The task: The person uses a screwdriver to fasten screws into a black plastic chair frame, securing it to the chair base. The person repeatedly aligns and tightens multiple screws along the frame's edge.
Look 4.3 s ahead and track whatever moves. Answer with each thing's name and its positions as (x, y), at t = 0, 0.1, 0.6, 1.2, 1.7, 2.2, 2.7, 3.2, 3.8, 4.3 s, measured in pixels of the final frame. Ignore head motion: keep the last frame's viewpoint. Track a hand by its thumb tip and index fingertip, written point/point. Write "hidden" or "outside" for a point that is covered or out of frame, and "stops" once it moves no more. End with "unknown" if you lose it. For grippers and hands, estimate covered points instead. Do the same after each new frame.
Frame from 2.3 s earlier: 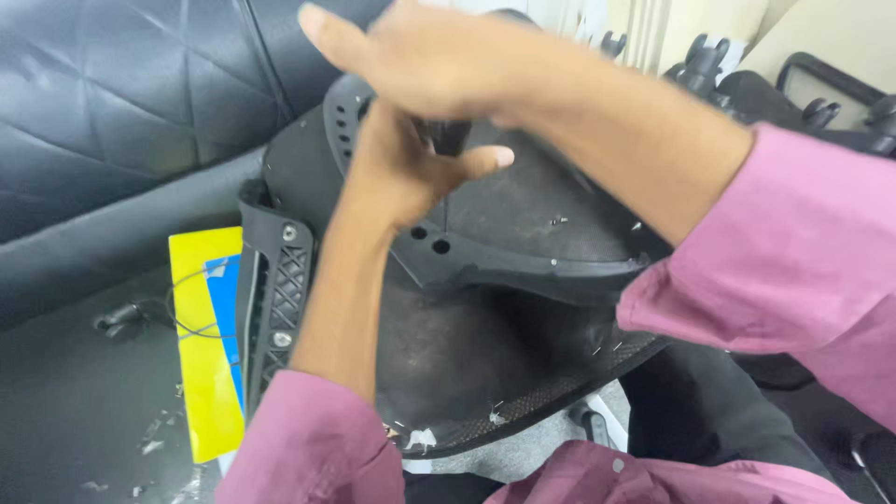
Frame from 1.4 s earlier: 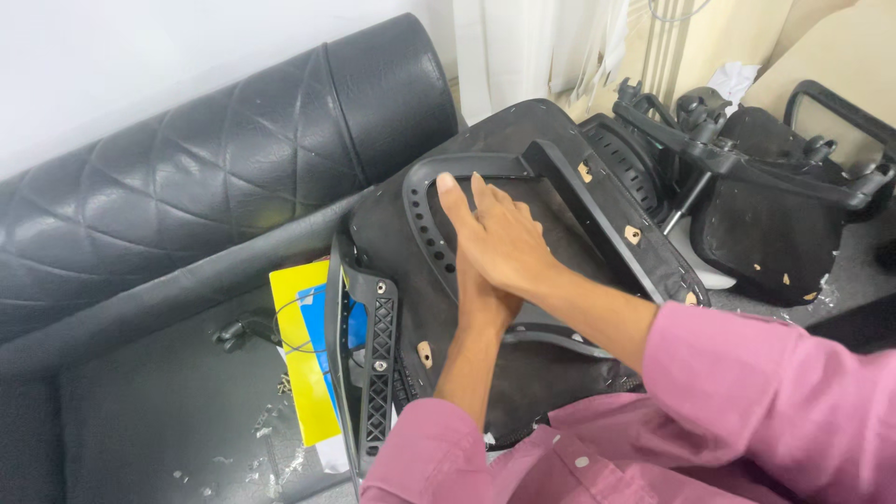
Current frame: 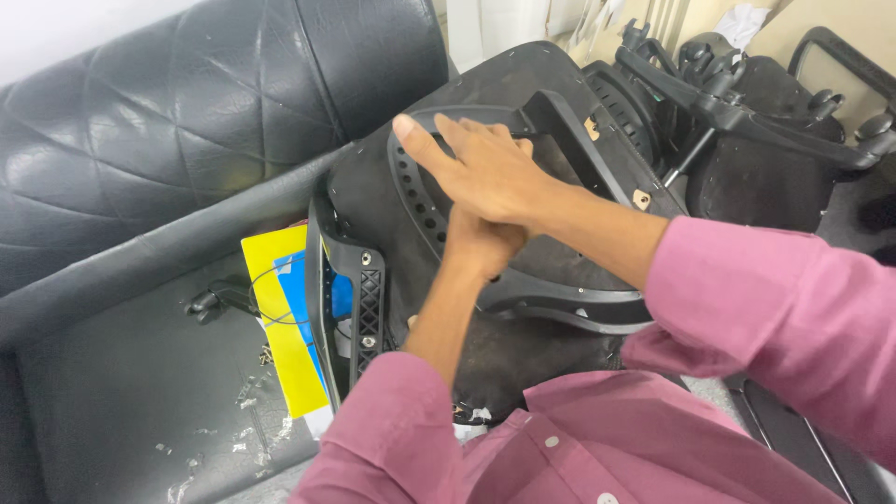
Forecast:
black-handled screwdriver: hidden (508, 207) (490, 204) (505, 216) (504, 234) (495, 191) (461, 188) (442, 190) (421, 173) (416, 173)
black plastic armrest frame with round holes: (511, 231) (511, 231) (511, 231) (511, 231) (524, 224) (527, 235) (527, 231) (527, 225) (538, 221) (538, 221)
left hand: (546, 212)/(519, 164) (555, 212)/(523, 167) (526, 216)/(495, 178) (510, 242)/(496, 211) (460, 260)/(444, 269) (470, 281)/(440, 283) (441, 248)/(407, 231) (442, 236)/(405, 217) (455, 202)/(439, 195) (459, 184)/(442, 179)
right hand: (415, 130)/(448, 117) (428, 100)/(450, 92) (448, 76)/(466, 107) (439, 116)/(472, 140) (498, 249)/(493, 225) (495, 204)/(511, 170) (455, 195)/(470, 165) (430, 202)/(440, 170) (416, 201)/(437, 161) (392, 171)/(449, 162)

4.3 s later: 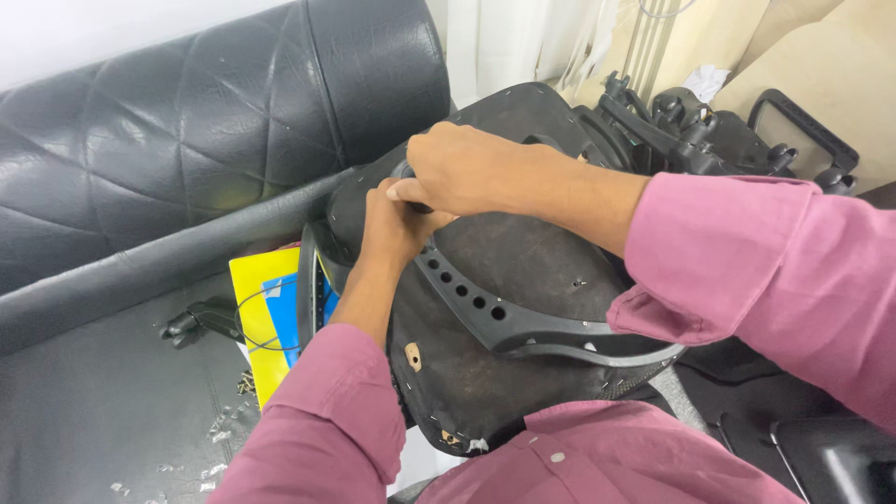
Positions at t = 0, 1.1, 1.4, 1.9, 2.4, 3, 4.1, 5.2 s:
black-handled screwdriver: (416, 202) (449, 206) (457, 208) (451, 188) (413, 193) (459, 215) hidden (460, 210)
left hand: (454, 214)/(438, 208) (467, 196)/(469, 162) (483, 226)/(463, 193) (463, 222)/(448, 193) (451, 190)/(441, 162) (492, 190)/(450, 152) (495, 201)/(482, 181) (481, 207)/(467, 184)
right hand: (396, 198)/(449, 193) (387, 123)/(441, 122) (427, 96)/(460, 131) (395, 54)/(408, 92) (365, 83)/(405, 117) (448, 82)/(462, 107) (430, 165)/(463, 151) (427, 141)/(446, 171)

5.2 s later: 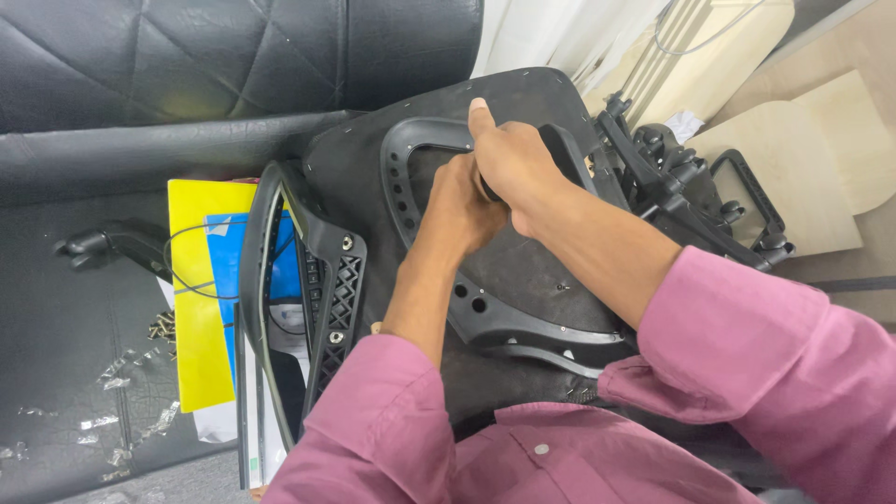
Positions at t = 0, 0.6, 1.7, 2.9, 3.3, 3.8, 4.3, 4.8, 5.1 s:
black-handled screwdriver: (486, 186) (486, 193) (482, 183) (477, 175) (452, 183) (443, 187) (435, 184) (451, 184) (452, 185)
left hand: (512, 189)/(502, 161) (503, 176)/(497, 140) (495, 167)/(473, 137) (498, 178)/(468, 159) (423, 248)/(399, 262) (450, 254)/(394, 254) (456, 261)/(386, 256) (407, 273)/(360, 316) (385, 315)/(362, 380)
right hand: (477, 102)/(475, 142) (463, 84)/(469, 127) (464, 21)/(463, 54) (447, 66)/(469, 108) (449, 188)/(471, 164) (416, 153)/(485, 163) (420, 168)/(444, 137) (442, 162)/(485, 155) (443, 165)/(479, 152)

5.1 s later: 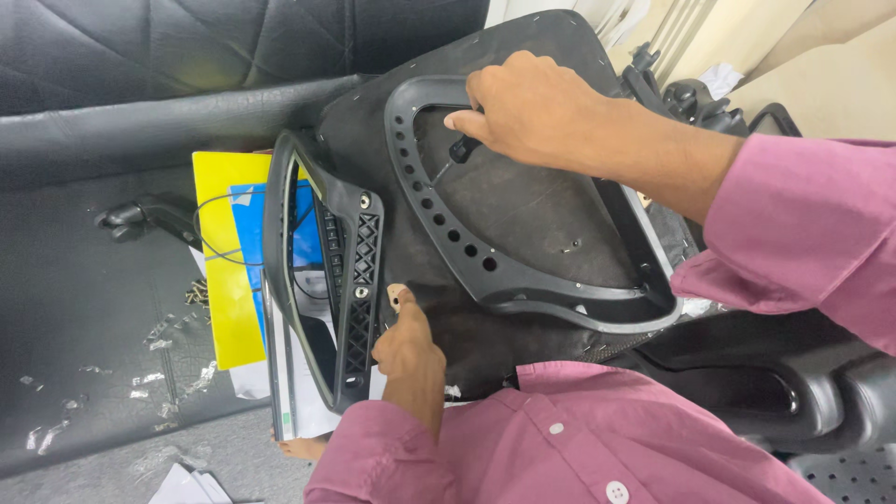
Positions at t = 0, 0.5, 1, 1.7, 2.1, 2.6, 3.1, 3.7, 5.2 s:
black-handled screwdriver: (463, 147) (484, 142) (490, 151) (476, 127) (482, 120) (481, 127) (476, 122) (510, 139) (592, 110)
black plastic armrest frame with round holes: (522, 204) (522, 204) (522, 204) (522, 204) (522, 204) (522, 204) (522, 204) (522, 204) (537, 222)
black chair seat base: (504, 207) (515, 227) stops
left hand: (407, 286)/(389, 351) (445, 310)/(398, 361) (453, 317)/(417, 346) (498, 146)/(493, 119) (530, 149)/(515, 91) (542, 158)/(515, 97) (536, 119)/(507, 52) (529, 169)/(499, 120) (467, 221)/(413, 211)
right hand: (453, 125)/(490, 110) (478, 127)/(509, 96) (472, 118)/(512, 108) (463, 76)/(446, 41) (423, 11)/(451, 30) outside/(484, 27) outside/(485, 2) outside/(519, 3) (596, 111)/(606, 105)

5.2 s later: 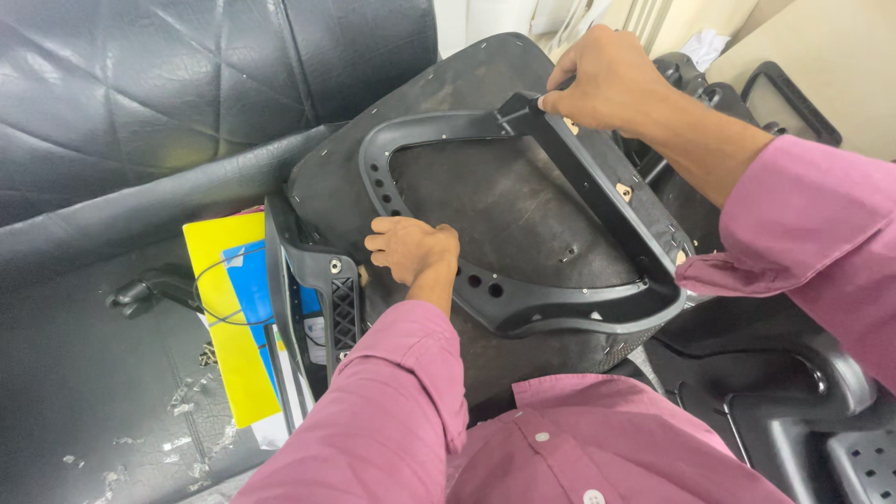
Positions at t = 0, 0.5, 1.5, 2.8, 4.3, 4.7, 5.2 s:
black-handled screwdriver: (543, 102) (547, 103) (551, 84) (541, 85) (560, 65) (563, 51) (589, 60)
left hand: (445, 233)/(390, 232) (447, 233)/(387, 231) (495, 135)/(487, 67) (521, 70)/(537, 73) (576, 73)/(563, 40) (589, 64)/(552, 19) (602, 69)/(570, 32)
right hand: (547, 103)/(557, 95) (550, 99)/(562, 97) (538, 53)/(588, 72) (539, 66)/(594, 75) outside/(587, 6) outside/(537, 33) outside/(567, 24)

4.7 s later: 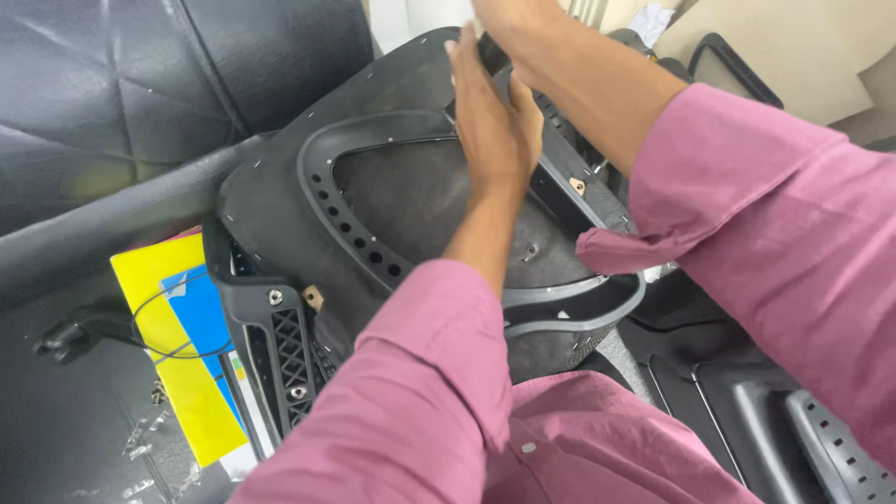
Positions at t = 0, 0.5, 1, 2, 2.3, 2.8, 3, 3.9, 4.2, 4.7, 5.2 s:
black-handled screwdriver: (491, 56) (519, 63) (517, 58) (529, 69) (524, 68) (501, 81) (519, 79) (476, 99) (437, 114) (434, 110) (410, 108)
left hand: (518, 69)/(474, 24) (532, 73)/(495, 36) (536, 81)/(496, 34) (533, 85)/(498, 49) (539, 91)/(488, 33) (522, 93)/(486, 29) (517, 110)/(491, 78) (429, 175)/(417, 178) (401, 136)/(419, 136) (405, 127)/(419, 128) (395, 109)/(406, 107)
right hand: outside/(465, 35) outside/(495, 24) outside/(507, 14) outside/(518, 11) outside/(514, 16) (502, 7)/(500, 30) outside/(517, 14) (472, 110)/(480, 84) (437, 129)/(440, 93) (438, 124)/(435, 92) (403, 122)/(397, 87)

